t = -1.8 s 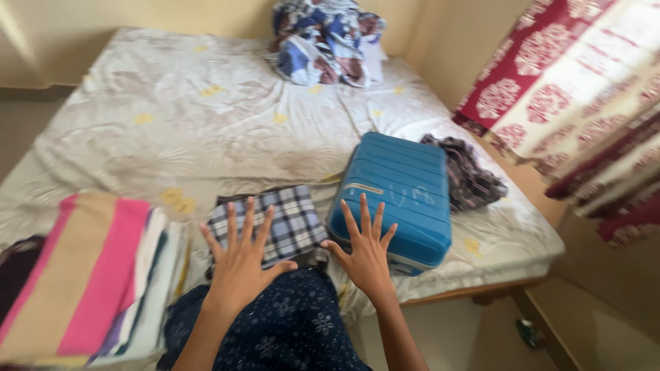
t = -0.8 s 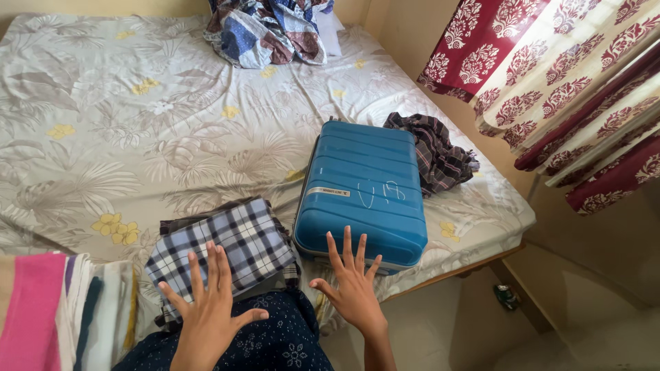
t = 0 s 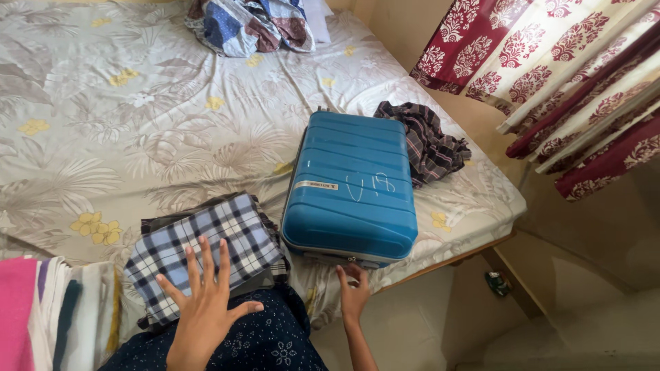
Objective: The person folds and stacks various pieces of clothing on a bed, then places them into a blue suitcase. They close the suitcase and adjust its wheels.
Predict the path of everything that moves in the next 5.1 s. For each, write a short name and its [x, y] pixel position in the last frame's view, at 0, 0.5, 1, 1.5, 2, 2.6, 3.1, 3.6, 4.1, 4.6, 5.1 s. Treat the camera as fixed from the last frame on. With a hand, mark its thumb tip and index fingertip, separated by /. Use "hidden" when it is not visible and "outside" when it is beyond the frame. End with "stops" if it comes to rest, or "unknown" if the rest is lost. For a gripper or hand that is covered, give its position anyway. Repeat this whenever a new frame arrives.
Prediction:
blue hard-shell suitcase: [351, 185] [351, 185] [353, 180] [358, 179] [360, 183] [358, 182] [381, 192] [404, 205] [405, 200] [408, 201] [401, 199]
left hand: [264, 305]/[223, 243] [269, 305]/[229, 244] [315, 270]/[298, 225] [329, 241]/[307, 186] [328, 239]/[308, 184] [325, 240]/[304, 185] [379, 264]/[349, 218] [373, 293]/[372, 275] [403, 294]/[425, 276] [401, 298]/[421, 286] [395, 303]/[387, 305]
right hand: [340, 268]/[348, 265] [350, 260]/[356, 263] [351, 261]/[351, 259] [350, 260]/[350, 259] [378, 267]/[377, 267] [279, 250]/[281, 247] [326, 288]/[331, 287] [388, 305]/[387, 306] [395, 310]/[397, 301] [396, 313]/[397, 307] [408, 309]/[399, 310]

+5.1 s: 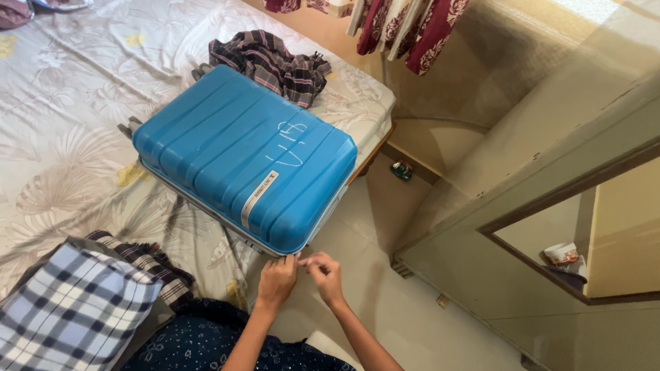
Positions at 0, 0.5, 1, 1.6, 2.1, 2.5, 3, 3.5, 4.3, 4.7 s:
blue hard-shell suitcase: [244, 160] [244, 160] [240, 161] [226, 158] [228, 163] [225, 169] [183, 201] stops
left hand: [297, 258]/[291, 263] [289, 266]/[286, 268] [243, 267]/[245, 261] [218, 267]/[219, 261] [214, 273]/[212, 267] outside/[125, 367] outside outside outside outside
right hand: [308, 258]/[303, 262] [298, 255]/[289, 263] [257, 259]/[249, 268] [221, 259]/[204, 243] [221, 265]/[206, 248] [217, 286]/[201, 261] [170, 359]/[161, 289] outside/[108, 309] outside/[118, 331] outside/[114, 327]

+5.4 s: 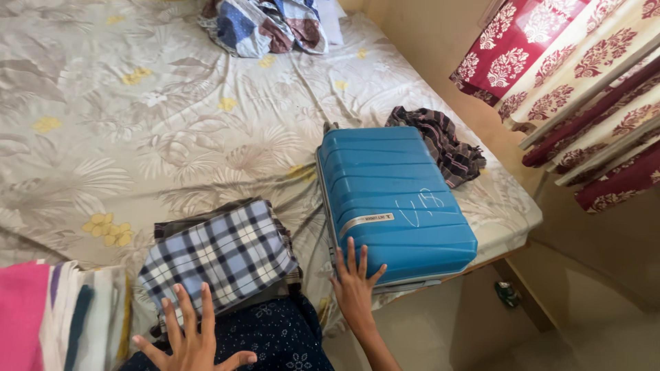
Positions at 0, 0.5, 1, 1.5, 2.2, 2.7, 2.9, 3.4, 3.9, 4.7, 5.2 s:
blue hard-shell suitcase: [393, 205] [414, 212] [410, 217] [410, 215] [409, 206] [410, 212] [408, 214] [410, 202] [412, 207] [413, 209] [415, 203]
left hand: [256, 350]/[206, 279] [264, 345]/[221, 273] [335, 298]/[311, 249] [368, 217]/[348, 215] [365, 157]/[328, 152] [356, 164]/[331, 154] [354, 167]/[330, 156] [352, 183]/[320, 177] [376, 230]/[337, 238] [449, 256]/[470, 220] [438, 252]/[461, 217]
right hand: [327, 277]/[337, 249] [371, 281]/[376, 270] [414, 310]/[417, 306] [395, 307]/[396, 310] [407, 306]/[405, 300] [408, 332]/[407, 320] [408, 337]/[406, 325] [455, 309]/[453, 309] [496, 264]/[495, 260] [511, 284]/[506, 279] [508, 293]/[503, 287]

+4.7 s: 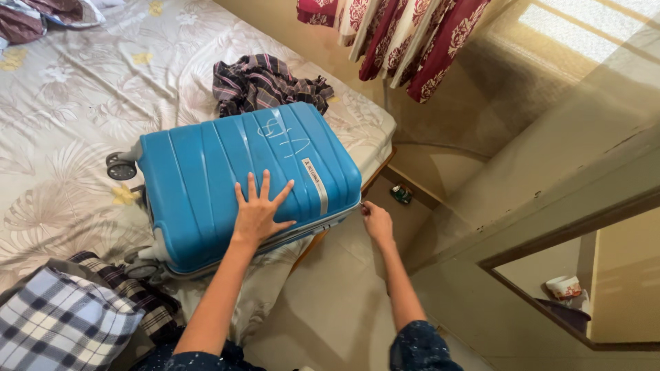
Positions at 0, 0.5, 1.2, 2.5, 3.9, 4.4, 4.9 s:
blue hard-shell suitcase: [247, 189] [243, 183] [243, 185] [268, 184] [261, 188] stops
left hand: [293, 224]/[292, 181] [278, 227]/[282, 183] [275, 233]/[277, 187] [240, 280]/[207, 267] [239, 281]/[210, 286] [178, 300]/[175, 290] [224, 293]/[221, 287]
right hand: [367, 213]/[363, 209] [365, 224]/[360, 221] [211, 284]/[215, 280] [305, 257]/[303, 257] [206, 309]/[210, 312] [232, 310]/[237, 299] [197, 306]/[188, 267]

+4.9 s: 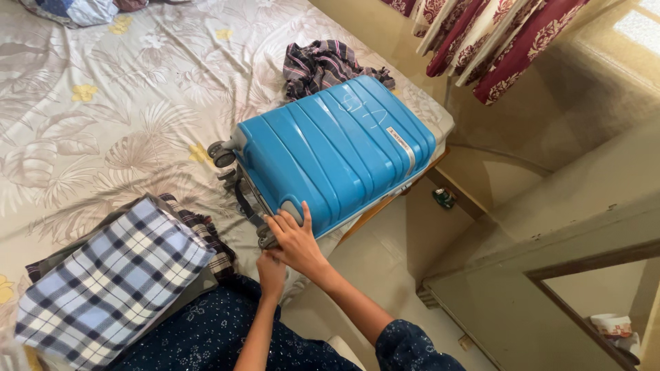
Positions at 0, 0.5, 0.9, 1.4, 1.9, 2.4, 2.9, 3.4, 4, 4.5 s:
blue hard-shell suitcase: [334, 157] [333, 156] [333, 157] [339, 162] [336, 167] [336, 169] [337, 169] [341, 167] [339, 160] [342, 168]
left hand: [283, 249]/[280, 244] [273, 245]/[266, 236] [266, 233]/[270, 229] [266, 227]/[270, 225] [279, 244]/[273, 244] [293, 269]/[286, 263] [278, 238]/[240, 218] [269, 227]/[271, 227] [268, 225]/[266, 212] [268, 240]/[272, 227]
right hand: [268, 253]/[266, 215] [265, 256]/[270, 223] [271, 265]/[274, 232] [306, 285]/[302, 256] [299, 286]/[301, 257] [283, 271]/[293, 253] [269, 223]/[262, 219] [274, 222]/[270, 213] [272, 209]/[272, 201] [277, 227]/[273, 222]

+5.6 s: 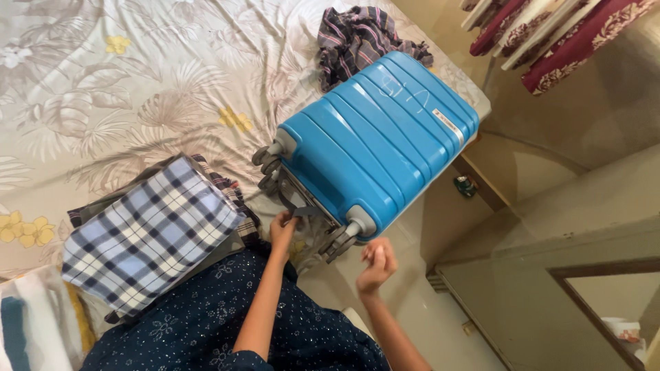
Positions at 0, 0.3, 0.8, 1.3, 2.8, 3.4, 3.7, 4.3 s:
left hand: [296, 215]/[293, 210] [305, 215]/[298, 210] [315, 200]/[309, 200] [314, 203]/[309, 202] [329, 218]/[322, 207] [321, 215]/[318, 213] [325, 211]/[319, 211] [317, 212]/[315, 209]
right hand: [378, 244]/[367, 247] [327, 241]/[328, 244] [334, 244]/[337, 245] [373, 256]/[375, 255] [375, 212]/[343, 222] [395, 219]/[361, 228] [387, 219]/[352, 228] [393, 221]/[358, 229]

